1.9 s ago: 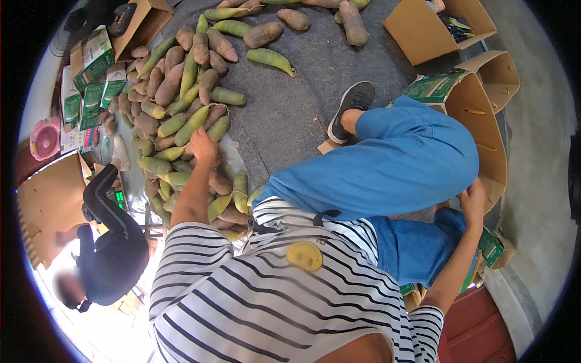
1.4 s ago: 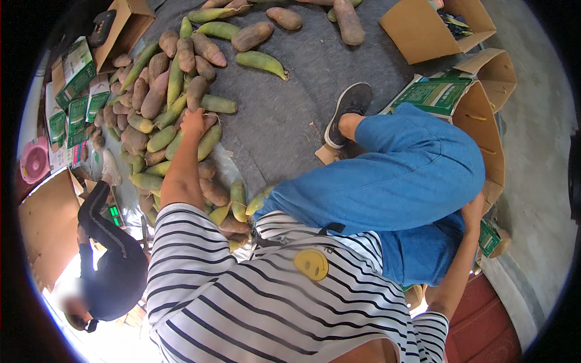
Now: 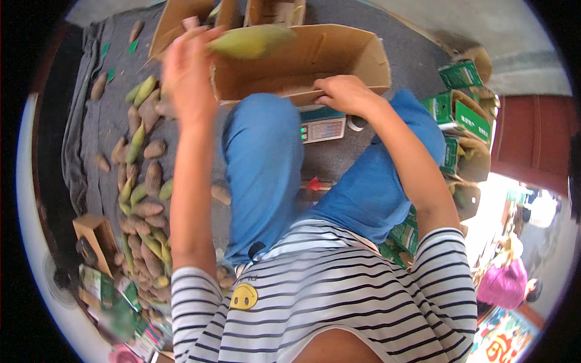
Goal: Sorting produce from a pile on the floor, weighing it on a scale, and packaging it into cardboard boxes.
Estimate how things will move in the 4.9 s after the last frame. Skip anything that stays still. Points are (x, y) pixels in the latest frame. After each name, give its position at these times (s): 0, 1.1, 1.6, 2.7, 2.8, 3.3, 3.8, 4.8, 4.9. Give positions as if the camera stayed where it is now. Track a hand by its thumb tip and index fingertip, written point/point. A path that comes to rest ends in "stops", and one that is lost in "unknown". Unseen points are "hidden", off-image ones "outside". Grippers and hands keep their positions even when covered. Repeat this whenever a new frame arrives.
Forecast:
pale green radish: (252, 42) hidden hidden hidden hidden hidden hidden (288, 82) (288, 82)
long green radish: (180, 307) (180, 307) (196, 307) (174, 233) (174, 233) (174, 233) (174, 233) hidden hidden
small yellow-green radish: (191, 297) (191, 297) (191, 297) (191, 297) (191, 297) (192, 297) (203, 260) (202, 82) (238, 69)
reddish sweet potato: hidden (203, 278) (203, 278) (199, 273) (199, 271) (203, 277) (228, 219) (233, 216) (233, 216)
left hand: (202, 37)/(205, 30) (216, 291)/(208, 293) (228, 294)/(225, 288) (213, 278)/(199, 275) (213, 276)/(199, 274) (215, 276)/(205, 274) (234, 221)/(225, 221) (143, 77)/(155, 51) (190, 45)/(200, 30)
right hand: (319, 101)/(321, 91) (347, 92)/(340, 88) (357, 80)/(352, 70) unknown

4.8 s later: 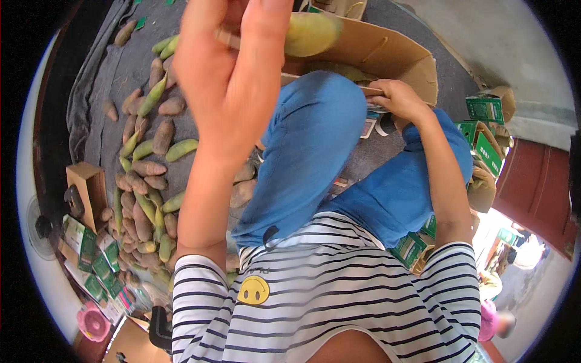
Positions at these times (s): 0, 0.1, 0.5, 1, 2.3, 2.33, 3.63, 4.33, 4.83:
curved brown sweet potato: (244, 172) (244, 172) (244, 172) (244, 172) hidden hidden (240, 177) (239, 173) (269, 49)
long green radish: hidden hidden hidden (203, 174) outside outside hidden hidden (319, 67)
small yellow-green radish: (309, 34) (353, 37) hidden hidden hidden hidden hidden hidden hidden
left hand: outside outside (215, 117)/(210, 113) (207, 191)/(195, 185) (299, 24)/outside (309, 32)/(299, 1) (232, 193)/(224, 182) (231, 179)/(223, 176) (276, 56)/(258, 30)
right hand: (370, 100)/(370, 92) (367, 99)/(368, 91) (375, 100)/(372, 93) (382, 99)/(373, 89) (363, 101)/(362, 93) (361, 100)/(361, 92) (385, 101)/(380, 84) (377, 97)/(371, 87) (370, 99)/(367, 89)

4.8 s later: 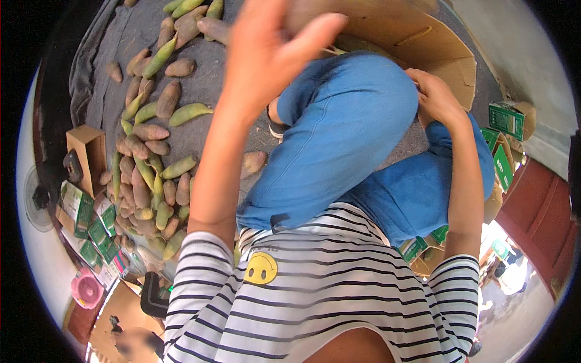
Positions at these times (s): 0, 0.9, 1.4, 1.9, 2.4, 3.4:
reddish sweet potato: (252, 163) (253, 157) (277, 2) (352, 34) stops
left hand: (319, 22)/outside (257, 169)/(245, 150) (323, 35)/outside (350, 32)/(345, 6) (251, 211)/(245, 204) (201, 160)/(200, 154)
right hand: (406, 89)/(404, 78) (405, 89)/(402, 80) (404, 89)/(402, 80) (415, 91)/(404, 77) (421, 85)/(419, 78) (414, 92)/(409, 82)

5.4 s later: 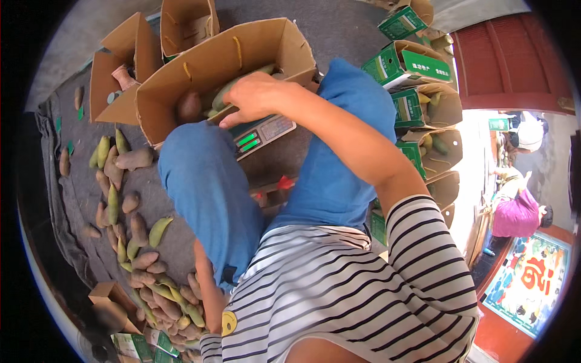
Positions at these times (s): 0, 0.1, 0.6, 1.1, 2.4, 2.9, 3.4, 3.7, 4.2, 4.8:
large brown sweet potato: (247, 303) (247, 303) (247, 303) (247, 303) (247, 303) (247, 303) (247, 303) (252, 304) (248, 296) (117, 188)
left hand: (199, 237)/(200, 229) (200, 238)/(202, 232) (205, 240)/(209, 236) (222, 244)/(219, 235) (257, 265)/(254, 266) (283, 283)/(279, 284) (260, 256)/(250, 252) (265, 256)/(253, 253) (245, 274)/(233, 277) (130, 192)/(107, 192)
right hand: (226, 126)/(239, 106) (225, 126)/(239, 109) (232, 123)/(236, 105) outside (262, 94)/(256, 88) (274, 77)/(267, 71) (251, 101)/(251, 90) (257, 103)/(257, 90) (258, 98)/(257, 88) (250, 107)/(253, 96)

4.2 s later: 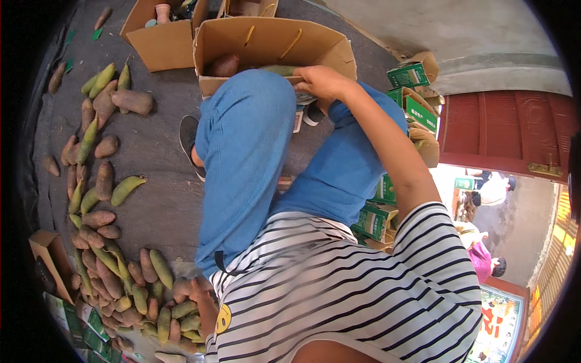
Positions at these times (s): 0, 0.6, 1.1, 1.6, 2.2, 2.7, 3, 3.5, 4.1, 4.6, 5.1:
large brown sweet potato: (200, 292) (129, 102) (247, 66) stops
tapered green radish: hidden hidden hidden hidden hidden hidden hidden hidden hidden (223, 273) (213, 267)
left hand: (202, 267)/(187, 268) (157, 104)/(127, 92) (245, 43)/(235, 24) (243, 39)/outside (290, 32)/outside outside outside (173, 187)/(167, 183) (208, 233)/(202, 229) (218, 269)/(212, 266) (218, 264)/(206, 262)
right hand: (296, 87)/(296, 79) (288, 91)/(290, 84) (283, 92)/(283, 86) (280, 95)/(286, 89) (277, 96)/(283, 88) (279, 94)/(284, 87) (279, 94)/(283, 87) (277, 94)/(281, 86) (289, 94)/(282, 86) (300, 85)/(294, 77) (299, 89)/(285, 80)

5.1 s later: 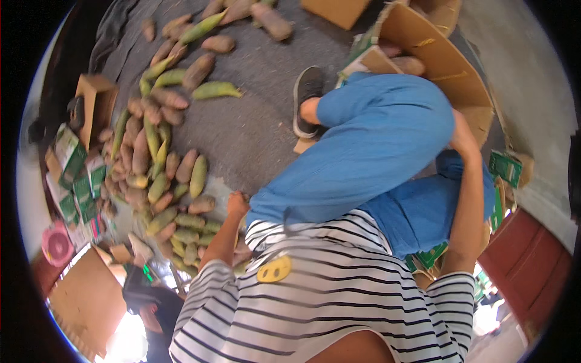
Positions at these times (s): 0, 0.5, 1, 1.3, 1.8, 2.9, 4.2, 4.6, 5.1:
tapered green radish: (243, 203) (272, 37) (439, 86) (439, 86) (439, 86) (437, 84) (468, 91) hidden hidden
left hand: (250, 204)/(241, 195) (247, 67)/(216, 38) (343, 57)/(339, 36) (274, 114)/(274, 105) (258, 151)/(258, 140) (421, 61)/(423, 47) (473, 57)/(487, 36) (475, 97)/(487, 59) (482, 88)/(489, 53)
right hand: (436, 121)/(430, 105) (423, 114)/(430, 111) (419, 113)/(426, 109) (430, 104)/(431, 106) (428, 112)/(432, 109) (436, 110)/(436, 107) (477, 83)/(496, 64) (517, 85)/(506, 68) (524, 101)/(508, 70)

